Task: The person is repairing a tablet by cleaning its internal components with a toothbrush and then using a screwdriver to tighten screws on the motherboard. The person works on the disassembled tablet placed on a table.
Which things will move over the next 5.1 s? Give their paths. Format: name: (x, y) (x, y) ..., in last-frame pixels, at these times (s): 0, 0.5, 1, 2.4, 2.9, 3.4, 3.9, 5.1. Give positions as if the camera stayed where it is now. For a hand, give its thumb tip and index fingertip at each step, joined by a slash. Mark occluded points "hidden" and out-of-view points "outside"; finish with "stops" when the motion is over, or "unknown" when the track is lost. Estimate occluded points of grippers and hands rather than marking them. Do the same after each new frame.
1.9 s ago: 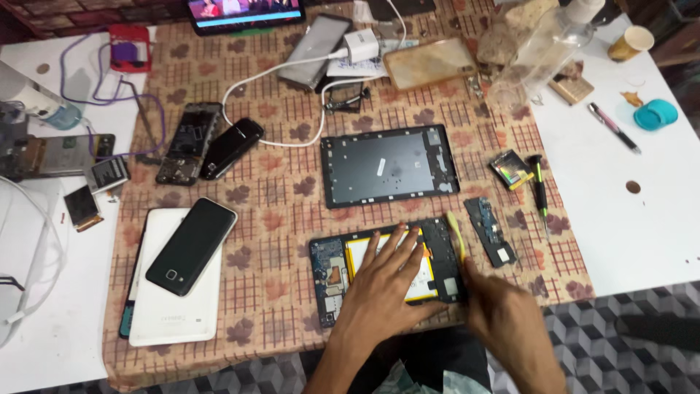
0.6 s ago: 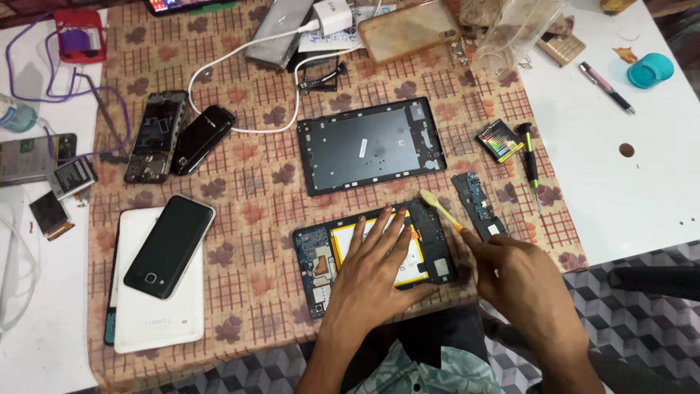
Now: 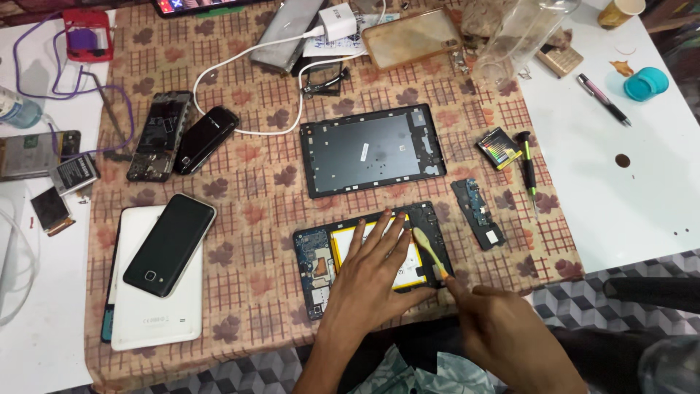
yellow toothbrush: (443, 271) (446, 277) (438, 265) (442, 279) (447, 282) (438, 271) (457, 288) (464, 266)
left hand: (431, 297)/(405, 232) (428, 297)/(401, 235) (427, 299)/(400, 235) (426, 301)/(407, 248) (427, 304)/(410, 254) stops
right hand: (463, 315)/(442, 273) (464, 313)/(442, 282) (459, 297)/(440, 271) (460, 324)/(441, 282) (461, 329)/(446, 284) (448, 322)/(438, 280) (477, 332)/(463, 292) (482, 311)/(467, 268)

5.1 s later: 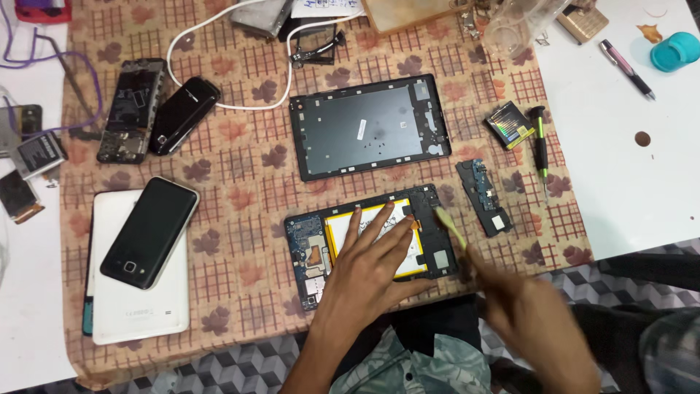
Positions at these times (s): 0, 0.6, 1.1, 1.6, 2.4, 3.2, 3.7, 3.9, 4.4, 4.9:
yellow toothbrush: (467, 248) (494, 201) (486, 202) (474, 258) (532, 132) (526, 141) stops
small blue circuit board: (483, 184) (483, 184) (483, 184) (483, 184) (483, 184) (480, 184) (425, 198) stops
left hand: (432, 289)/(409, 234) (428, 289)/(409, 233) (426, 288)/(407, 233) (425, 285)/(407, 230) (413, 270)/(393, 221) (418, 275)/(402, 219) (429, 274)/(402, 215) (438, 260)/(410, 194) (437, 248)/(413, 194) (429, 234)/(424, 197)
right hand: (482, 292)/(469, 247) (514, 221)/(495, 201) (517, 221)/(491, 202) (502, 290)/(475, 272) (540, 160)/(537, 135) (484, 191)/(490, 173) (430, 222)/(437, 211) (435, 221)/(438, 209) (437, 209)/(441, 204) (439, 216)/(439, 206)

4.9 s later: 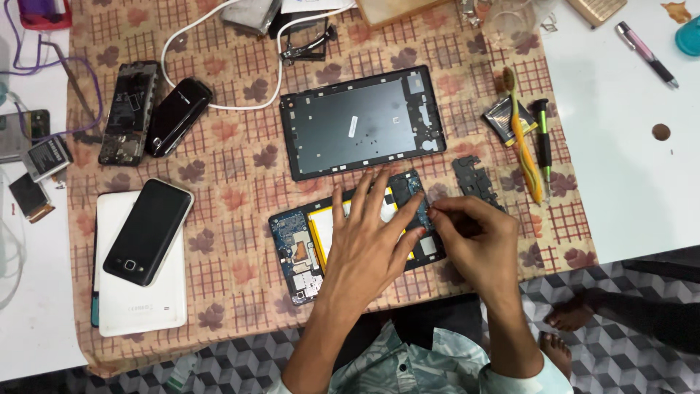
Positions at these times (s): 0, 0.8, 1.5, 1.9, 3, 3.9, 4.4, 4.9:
black plastic board cover: (478, 187) (478, 187) (480, 196) (462, 218) (419, 224) (424, 220) stops
left hand: (422, 232)/(418, 194) (423, 226)/(410, 187) (424, 223)/(406, 182) (421, 222)/(398, 177) (418, 225)/(409, 198) (396, 222)/(396, 201) (416, 227)/(406, 194) (424, 243)/(409, 197)
right hand: (435, 213)/(436, 203) (435, 219)/(436, 201) (479, 221)/(504, 185) (468, 215)/(468, 211) (440, 255)/(446, 230) (429, 271)/(453, 239) (441, 250)/(448, 229) (438, 251)/(427, 184)

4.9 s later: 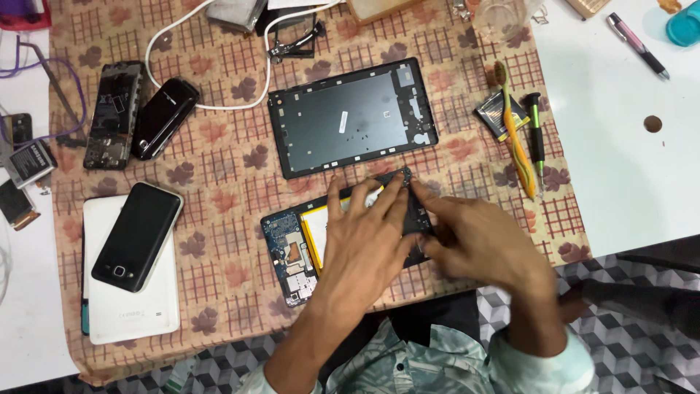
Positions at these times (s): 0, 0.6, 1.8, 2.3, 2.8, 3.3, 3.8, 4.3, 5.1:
black and green screwdriver: (537, 139) (537, 139) (548, 125) (416, 87) (416, 87) (446, 97) (480, 143) stops
left hand: (415, 237)/(399, 191) (381, 243)/(395, 192) (420, 233)/(399, 180) (422, 234)/(399, 183) (421, 234)/(399, 179) (421, 238)/(399, 181) (424, 237)/(402, 180) (425, 235)/(403, 179) (427, 230)/(412, 175)
right hand: (429, 245)/(417, 177) (434, 248)/(412, 175) (552, 133)/(571, 103) (401, 94)/(406, 83) (409, 93)/(413, 84) (432, 108)/(436, 99) (468, 148)/(472, 139) stops

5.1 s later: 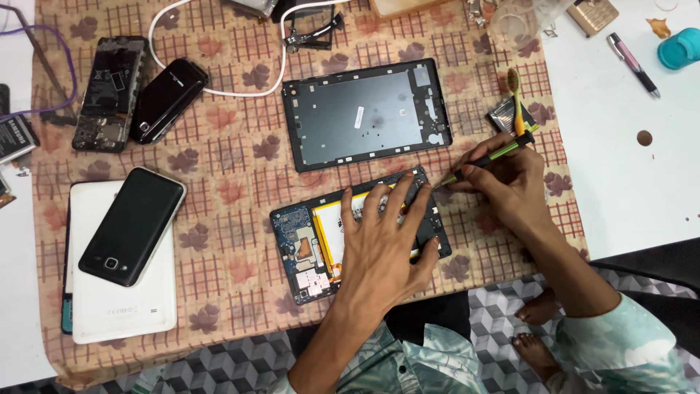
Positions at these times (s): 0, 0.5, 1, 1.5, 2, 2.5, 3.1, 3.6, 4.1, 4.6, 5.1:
black and green screwdriver: (483, 161) (490, 159) (494, 161) (490, 163) (468, 169) (454, 163) (462, 165) (448, 168) (442, 166) (442, 168) (444, 162)
left hand: (433, 243)/(421, 188) (434, 243)/(425, 190) (436, 244)/(421, 191) (436, 246)/(410, 188) (433, 248)/(408, 192) (428, 245)/(419, 223) stops
right hand: (469, 167)/(473, 158) (473, 166)/(478, 156) (474, 167)/(482, 158) (470, 171)/(477, 163) (447, 193)/(466, 160) (446, 180)/(469, 135) (451, 180)/(487, 145) (442, 184)/(469, 143) (428, 185)/(468, 151) (430, 182)/(466, 155) (437, 186)/(479, 143)

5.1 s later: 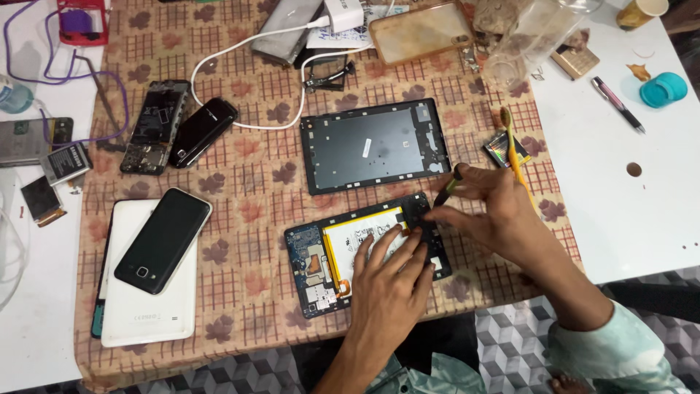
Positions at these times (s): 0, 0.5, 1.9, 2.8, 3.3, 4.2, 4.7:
black and green screwdriver: (445, 192) (448, 194) (443, 194) (443, 193) (448, 199) (440, 204) (461, 176)
left hand: (430, 266)/(422, 248) (431, 269)/(424, 250) (428, 271)/(421, 248) (419, 277)/(404, 213) (418, 277)/(403, 225) (420, 278)/(407, 224) (418, 283)/(404, 230)
right hand: (440, 214)/(475, 175) (436, 207)/(476, 185) (440, 217)/(448, 195) (439, 218)/(461, 178) (441, 220)/(450, 197) (431, 219)/(460, 193) (439, 189)/(481, 157)

